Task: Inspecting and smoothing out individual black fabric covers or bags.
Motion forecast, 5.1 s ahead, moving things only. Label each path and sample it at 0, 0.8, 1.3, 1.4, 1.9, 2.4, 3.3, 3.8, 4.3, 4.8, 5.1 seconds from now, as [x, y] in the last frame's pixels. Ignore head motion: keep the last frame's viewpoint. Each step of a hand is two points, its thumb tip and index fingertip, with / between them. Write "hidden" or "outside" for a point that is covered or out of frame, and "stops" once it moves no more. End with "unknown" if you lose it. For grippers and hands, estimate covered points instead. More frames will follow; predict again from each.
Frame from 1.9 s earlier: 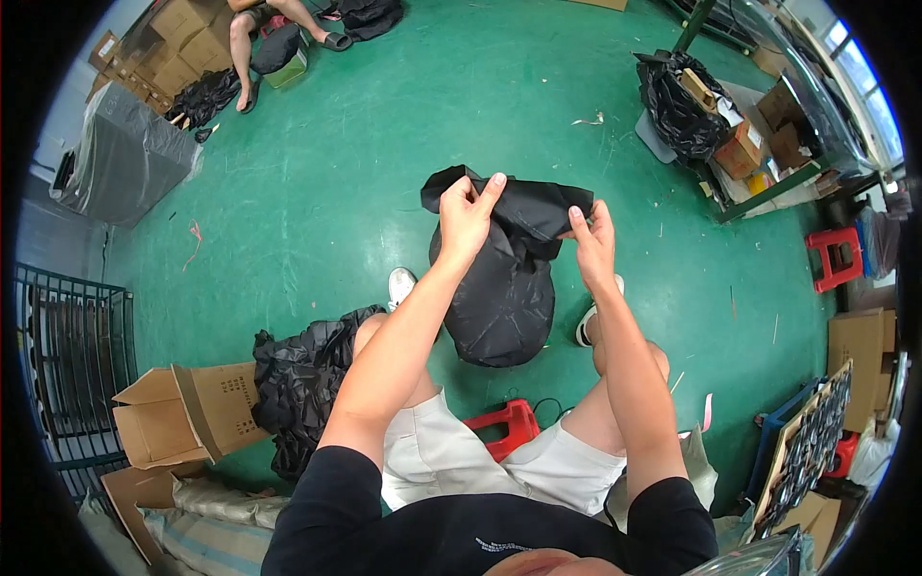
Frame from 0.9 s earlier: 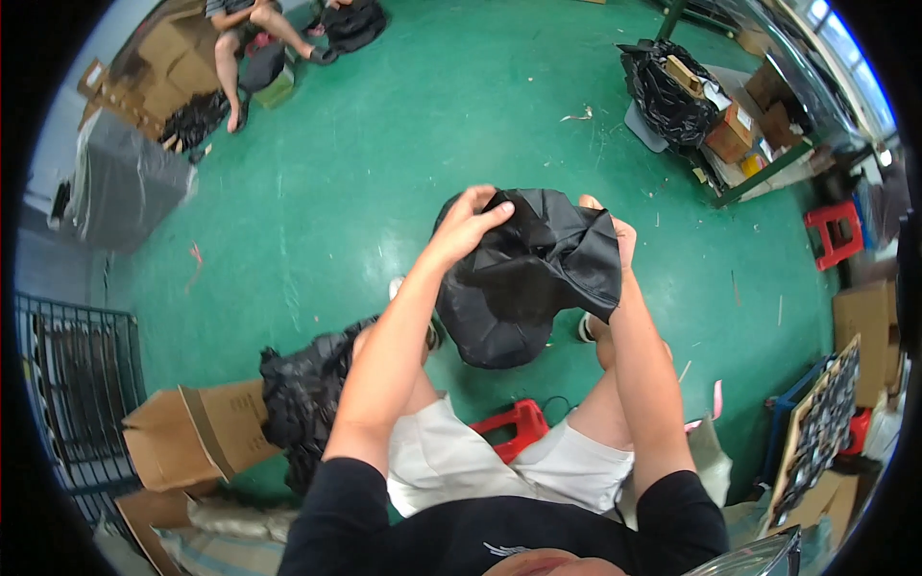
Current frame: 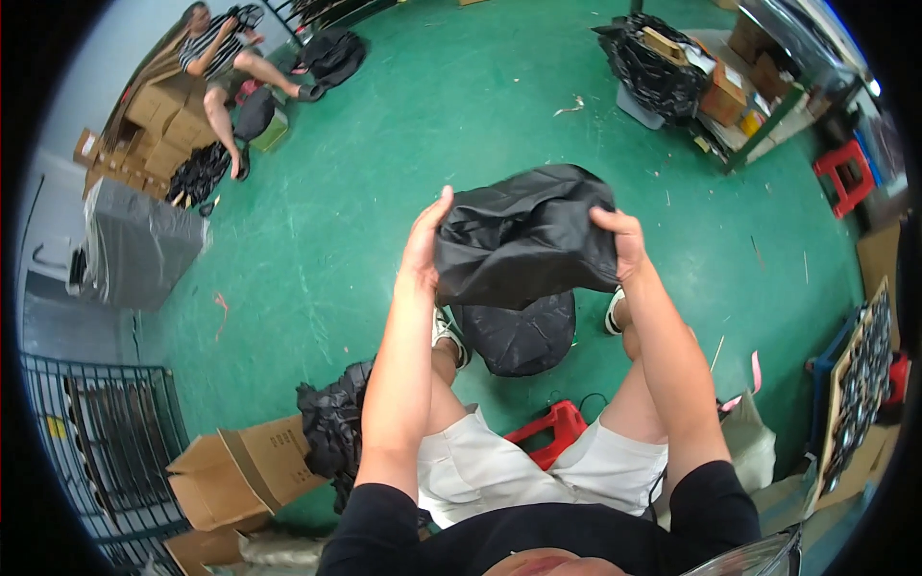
black fabric cover: [524, 235] [534, 233] [540, 194] [531, 195] [493, 229] [497, 245] [515, 267] [516, 287] [542, 260] [506, 223] [514, 221]
left hand: [441, 188]/[470, 200] [473, 210]/[450, 218] [456, 199]/[442, 216] [447, 195]/[427, 203] [467, 190]/[482, 189] [486, 220]/[510, 217] [468, 244]/[486, 248] [466, 249]/[478, 266] [454, 285]/[484, 234] [426, 203]/[457, 188] [404, 193]/[446, 175]
right hand: [594, 210]/[570, 201] [618, 213]/[595, 191] [611, 193]/[627, 204] [598, 202]/[612, 209] [499, 299]/[514, 273] [569, 200]/[553, 182] [588, 217]/[579, 211] [604, 237]/[592, 232] [642, 186]/[620, 164] [604, 189]/[553, 210] [611, 200]/[577, 191]

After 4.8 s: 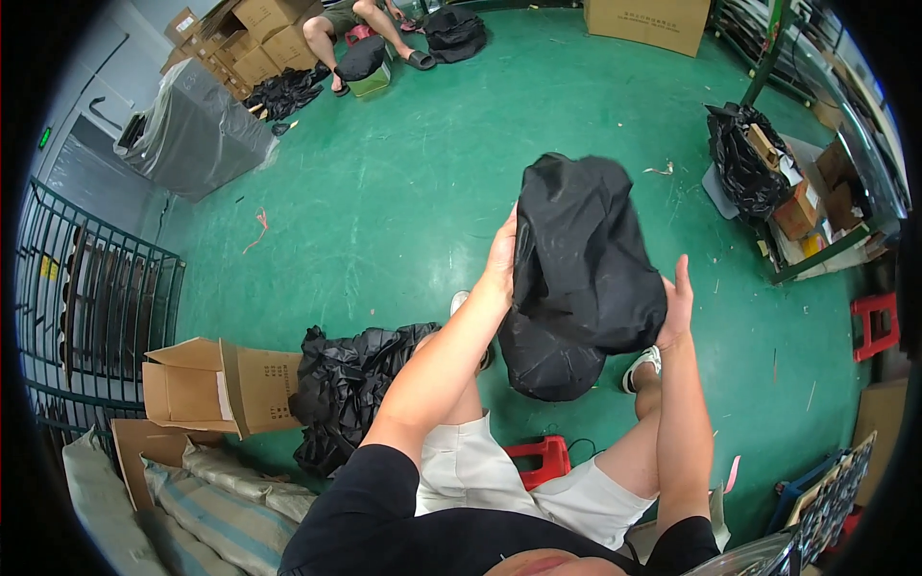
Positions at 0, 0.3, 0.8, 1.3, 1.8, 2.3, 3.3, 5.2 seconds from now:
black fabric cover: [588, 256] [597, 257] [606, 271] [616, 251] [608, 257] [591, 264] [603, 257] [620, 274]
left hand: [525, 211]/[557, 208] [512, 194]/[554, 193] [523, 202]/[554, 187] [536, 209]/[561, 212] [531, 202]/[556, 212] [532, 207]/[544, 211] [550, 215]/[549, 223] [561, 219]/[578, 231]
right hand: [680, 258]/[629, 259] [682, 270]/[656, 251] [697, 263]/[667, 250] [718, 264]/[674, 240] [677, 260]/[665, 243] [671, 250]/[654, 248] [660, 266]/[664, 237] [685, 250]/[676, 246]

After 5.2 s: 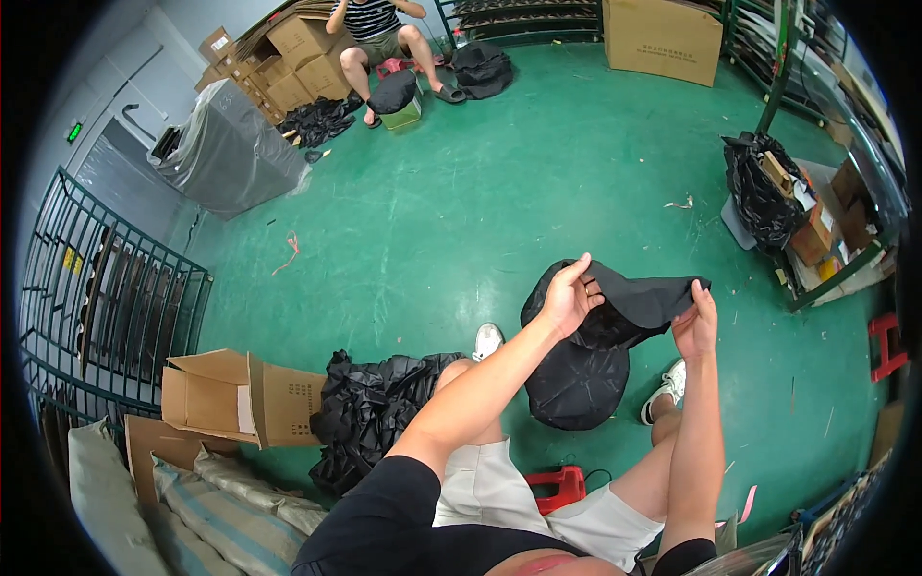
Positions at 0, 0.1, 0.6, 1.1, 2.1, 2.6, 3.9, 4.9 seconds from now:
black fabric cover: [637, 305] [636, 307] [635, 306] [635, 304] [636, 305] [636, 303] [580, 199] [576, 337]
left hand: [582, 254]/[597, 265] [584, 253]/[599, 266] [583, 253]/[596, 266] [588, 256]/[594, 267] [587, 258]/[594, 267] [586, 257]/[592, 266] [530, 174]/[539, 183] [538, 377]/[535, 387]
right hand: [698, 280]/[690, 278] [698, 280]/[689, 280] [692, 285]/[685, 286] [682, 291]/[679, 276] [691, 285]/[685, 298] [696, 280]/[687, 292] [650, 194]/[646, 212] [603, 389]/[601, 398]

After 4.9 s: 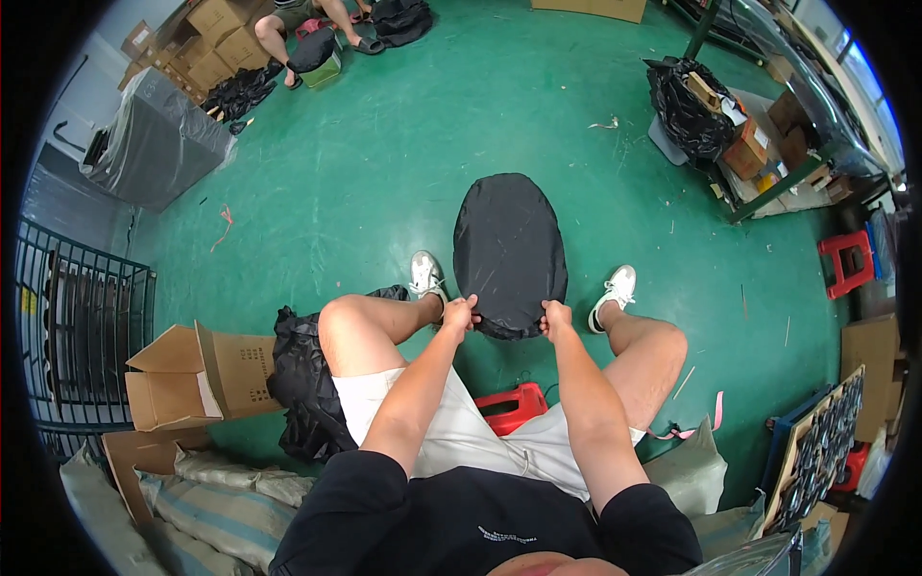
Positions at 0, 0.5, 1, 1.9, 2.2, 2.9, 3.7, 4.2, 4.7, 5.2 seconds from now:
black fabric cover: hidden hidden hidden [355, 383] [369, 381] [357, 380] [291, 201] [550, 207] [519, 191] [525, 216]
left hand: [475, 294]/[474, 304] [476, 300]/[473, 312] [480, 321]/[474, 328] [362, 396]/[358, 398] [386, 389]/[378, 386] [377, 372]/[367, 374] [311, 186]/[303, 196] [548, 190]/[538, 187] [497, 155]/[496, 148] [483, 137]/[490, 153]
right hand: [544, 299]/[543, 308] [548, 308]/[546, 312] [581, 241]/[582, 239] [608, 255]/[607, 251] [613, 270]/[612, 259] [601, 279]/[602, 268] [534, 231]/[535, 201] [532, 236]/[542, 189] [573, 183]/[572, 154] [558, 183]/[549, 188]

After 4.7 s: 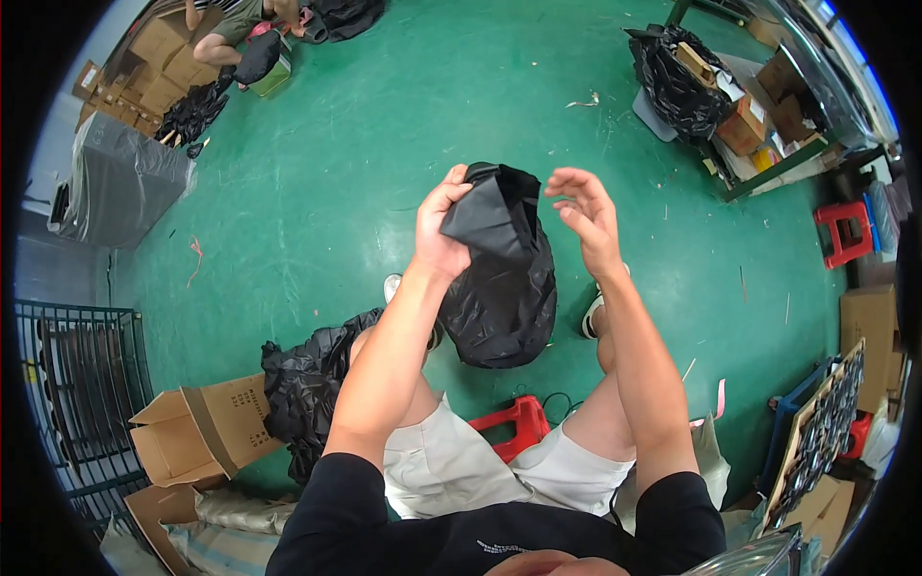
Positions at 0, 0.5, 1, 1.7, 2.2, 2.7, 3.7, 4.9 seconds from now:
black fabric cover: [497, 228] [507, 252] [517, 234] [513, 270] [556, 230] [548, 197] [500, 181] [500, 191]
left hand: [465, 188]/[464, 179] [446, 163]/[458, 178] [484, 197]/[478, 170] [439, 206]/[474, 194] [453, 212]/[475, 153] [405, 176]/[440, 172] [391, 176]/[418, 156] [456, 182]/[470, 173]
right hand: [563, 215]/[560, 173] [544, 210]/[533, 216] [575, 201]/[560, 185] [616, 217]/[576, 216] [658, 192]/[627, 177] [678, 185]/[646, 166] [670, 177]/[626, 165] [566, 181]/[559, 171]

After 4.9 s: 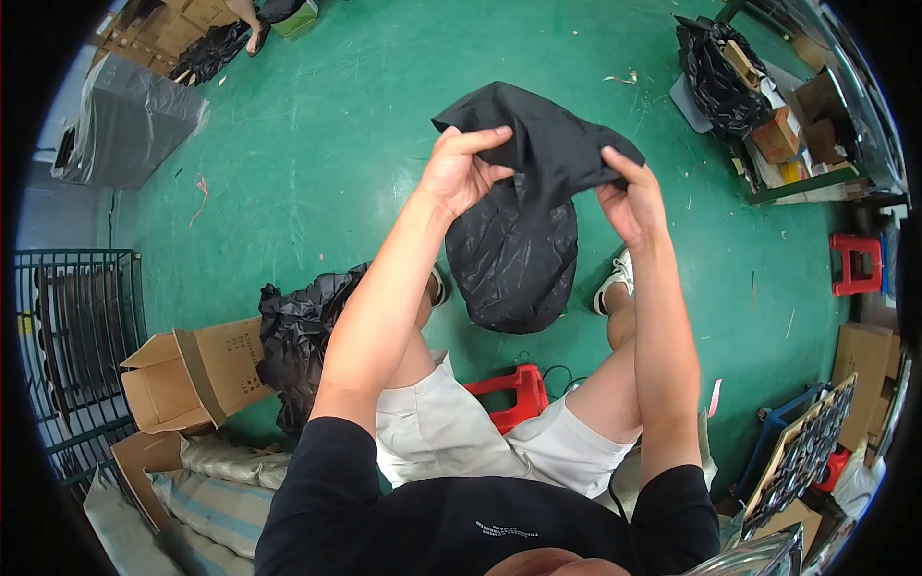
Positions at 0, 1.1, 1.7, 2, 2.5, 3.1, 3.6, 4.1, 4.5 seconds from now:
black fabric cover: [540, 147] [558, 168] [564, 129] [538, 10] [488, 153] [509, 222] [514, 226] [515, 224] [519, 231]
left hand: [496, 129]/[512, 123] [496, 129]/[499, 125] [498, 59]/[501, 65] outside [454, 185]/[456, 190] [465, 264]/[465, 268] [493, 287]/[488, 304] [475, 272]/[446, 265] [518, 198]/[495, 161]
right hand: [610, 148]/[604, 137] [645, 142]/[634, 140] [636, 81]/[625, 77] outside [550, 177]/[547, 181] [566, 259]/[567, 264] [554, 279]/[557, 283] [550, 283]/[554, 285] [547, 286]/[551, 289]

